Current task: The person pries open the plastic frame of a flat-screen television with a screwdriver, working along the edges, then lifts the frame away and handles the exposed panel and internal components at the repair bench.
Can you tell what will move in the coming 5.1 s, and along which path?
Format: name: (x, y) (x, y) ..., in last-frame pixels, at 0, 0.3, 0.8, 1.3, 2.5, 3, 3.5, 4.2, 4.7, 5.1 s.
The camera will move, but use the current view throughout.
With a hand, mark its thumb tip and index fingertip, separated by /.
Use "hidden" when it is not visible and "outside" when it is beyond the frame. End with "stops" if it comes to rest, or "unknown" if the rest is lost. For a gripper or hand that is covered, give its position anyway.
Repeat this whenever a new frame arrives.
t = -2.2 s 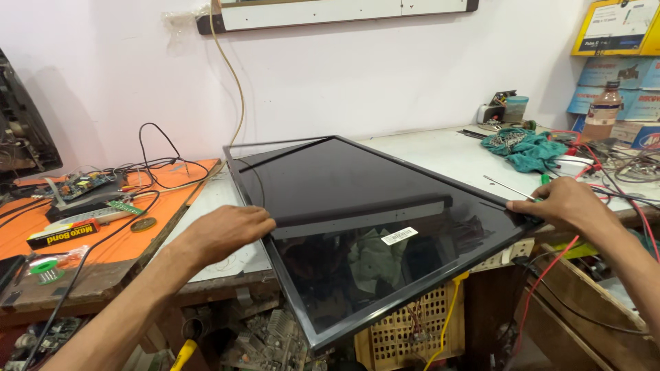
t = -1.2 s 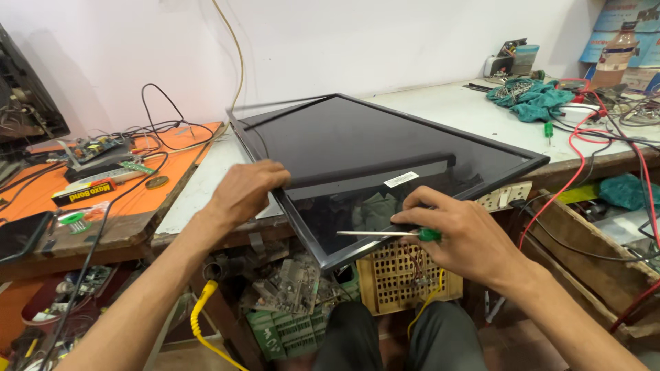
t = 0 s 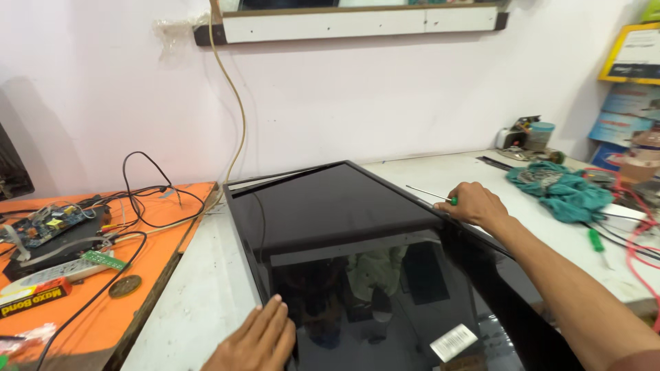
flat-screen television: (366, 268) (359, 276) (362, 276) (377, 283) (392, 316) (391, 324) (386, 326) (378, 331) stops
black plastic TV frame: (464, 227) (451, 223) (449, 218) outside outside outside outside outside stops
green-handled screwdriver: (443, 198) (425, 201) (420, 202) (474, 191) outside outside outside outside outside outside
left hand: (281, 334)/(282, 320) (291, 343)/(286, 341) (282, 334)/(279, 342) outside outside outside outside outside outside outside
right hand: (436, 211)/(453, 208) (423, 207)/(441, 210) (422, 204)/(442, 208) (464, 200)/(480, 193) outside outside outside outside outside outside

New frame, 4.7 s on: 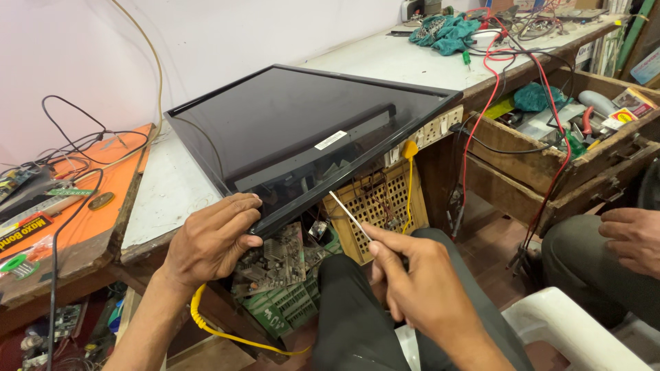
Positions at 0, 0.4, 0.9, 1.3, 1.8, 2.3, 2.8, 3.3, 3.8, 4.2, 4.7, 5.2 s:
flat-screen television: (297, 132) (298, 132) (298, 132) (298, 132) (295, 129) (289, 132) (288, 134) (288, 132) (286, 132) (287, 133) (286, 133) (278, 138)
black plastic TV frame: (363, 161) (362, 161) (363, 161) (362, 160) (350, 166) (324, 181) (324, 178) (323, 175) (322, 175) (320, 177) (321, 180) (303, 192)
green-handled screwdriver: (369, 239) (367, 238) (359, 241) (360, 232) (383, 224) (380, 218) (371, 209) (367, 215) (368, 214) (379, 199) (400, 200) (390, 208)
left hand: (264, 238)/(255, 215) (263, 237)/(254, 214) (263, 238)/(255, 214) (271, 228)/(259, 211) (309, 204)/(291, 200) (282, 211)/(268, 201) (331, 180)/(315, 184) (329, 179)/(315, 187) (329, 178)/(316, 187) (327, 175)/(315, 185) (323, 183)/(311, 188) (344, 181)/(330, 175)
right hand: (371, 244)/(361, 221) (371, 241)/(357, 225) (365, 250)/(351, 229) (367, 254)/(359, 230) (387, 231)/(379, 206) (384, 222)/(374, 205) (373, 209)/(368, 192) (375, 227)/(362, 210) (375, 225)/(368, 210) (389, 222)/(383, 199) (404, 208)/(401, 186) (394, 216)/(390, 196)

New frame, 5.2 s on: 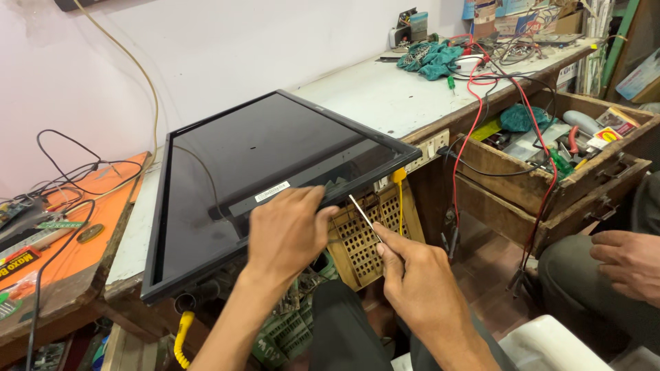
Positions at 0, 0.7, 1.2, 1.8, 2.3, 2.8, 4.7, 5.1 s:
green-handled screwdriver: (377, 235) (380, 216) (409, 208) (453, 177) (441, 199) (465, 221) (366, 254) (393, 234)
left hand: (331, 208)/(317, 203) (338, 199)/(325, 203) (333, 192)/(320, 201) (343, 202)/(329, 199) (241, 145)/(250, 111) (252, 145)/(254, 125) unknown
right hand: (382, 243)/(378, 223) (393, 247)/(388, 220) (414, 218)/(411, 200) (440, 182)/(443, 182) (429, 208)/(427, 202) (454, 230)/(457, 224) (360, 266)/(359, 253) (375, 231)/(375, 220)

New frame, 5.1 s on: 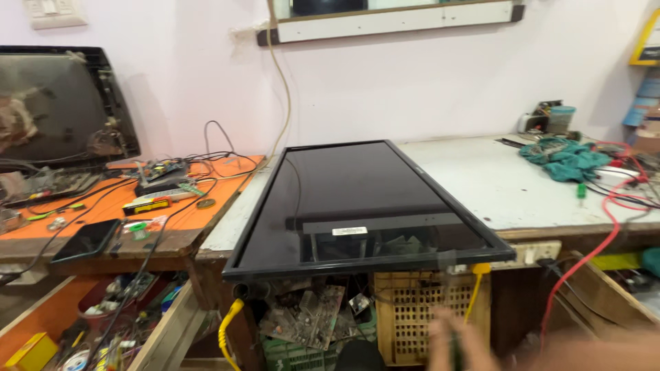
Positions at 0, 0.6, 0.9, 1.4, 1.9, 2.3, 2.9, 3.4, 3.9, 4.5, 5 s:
flat-screen television: (351, 200) (350, 197) (351, 199) (354, 205) (352, 209) (352, 209) (358, 208) (342, 210) (323, 207) (318, 206) (346, 207)
black plastic TV frame: (369, 265) (365, 262) (360, 266) (304, 264) (310, 196) (323, 160) (302, 269) (258, 259) (204, 227) (197, 215) (238, 198)
green-handled screwdriver: (452, 325) (507, 227) (514, 235) (458, 276) (484, 259) (509, 223) (462, 287) (370, 277) (430, 285) (498, 295) (497, 234)
left hand: outside (258, 254)/(251, 243) (252, 252)/(255, 241) (227, 212)/(235, 204) (208, 129)/(217, 134) (206, 104)/(213, 113) (213, 213)/(195, 208) (228, 206)/(214, 199) (238, 210)/(247, 205) (244, 256)/(254, 228) (281, 267)/(289, 229)
right hand: (433, 312)/(437, 301) (494, 236)/(501, 240) (495, 245)/(501, 252) (439, 277)/(462, 270) (477, 243)/(474, 260) (504, 206)/(497, 225) (443, 276)/(436, 276) (348, 270)/(359, 266) (390, 326)/(396, 321) (487, 296)/(485, 283) (504, 244)/(501, 222)

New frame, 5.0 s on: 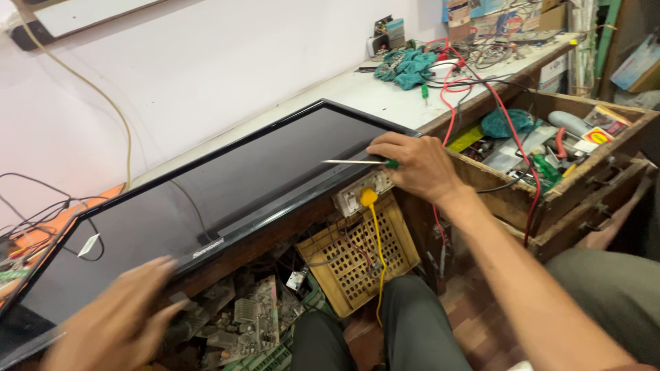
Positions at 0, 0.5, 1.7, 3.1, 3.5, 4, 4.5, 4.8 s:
flat-screen television: (211, 206) (214, 207) (251, 194) (244, 194) (247, 193) (243, 194) stops
black plastic TV frame: (36, 270) (58, 261) (153, 226) (141, 227) (144, 225) (136, 229) (134, 230) (129, 230)
green-handled screwdriver: (371, 162) (364, 170) (365, 225) (358, 222) (360, 223) (360, 223) (362, 226) (360, 219)
left hand: (176, 304)/(163, 260) (315, 203)/(298, 200) (349, 179)/(345, 160) stops
right hand: (380, 168)/(370, 149) (384, 168)/(367, 156) (369, 241)/(369, 230) (365, 233)/(355, 231) (358, 234)/(360, 224) (364, 235)/(362, 228) (369, 231)/(356, 231) (368, 235)/(364, 226)

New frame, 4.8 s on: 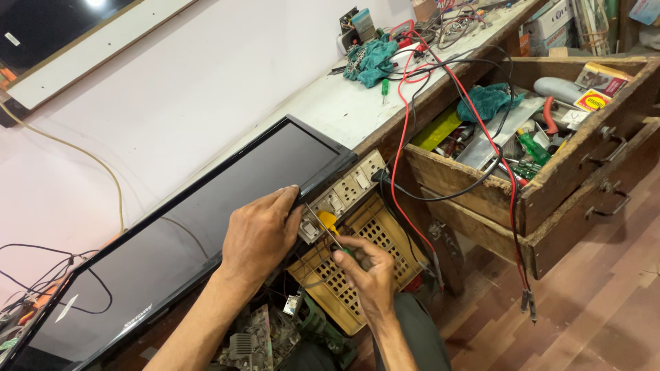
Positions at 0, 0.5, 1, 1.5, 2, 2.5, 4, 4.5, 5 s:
flat-screen television: (168, 249) (167, 250) (168, 251) (169, 252) (169, 251) (170, 251) (185, 238) (200, 244) (201, 246)
black plastic TV frame: (43, 314) (39, 317) (40, 317) (39, 317) (38, 317) (41, 307) (319, 136) (333, 139) (333, 138)
green-handled screwdriver: (334, 239) (341, 245) (345, 244) (344, 246) (346, 244) (359, 242) hidden hidden hidden
left hand: (299, 208)/(294, 187) (301, 207)/(292, 178) (298, 213)/(306, 198) (301, 219)/(308, 198) (301, 218)/(307, 196) (303, 219)/(307, 198) (341, 220)/(335, 204) (313, 237)/(308, 219) (305, 244)/(302, 227)
right hand: (343, 255)/(340, 245) (353, 250)/(339, 249) (353, 250)/(347, 242) (357, 252)/(346, 242) (355, 252)/(350, 241) (366, 251)/(362, 238) (396, 219)/(393, 216) (375, 229)/(374, 225) (374, 228)/(376, 218)

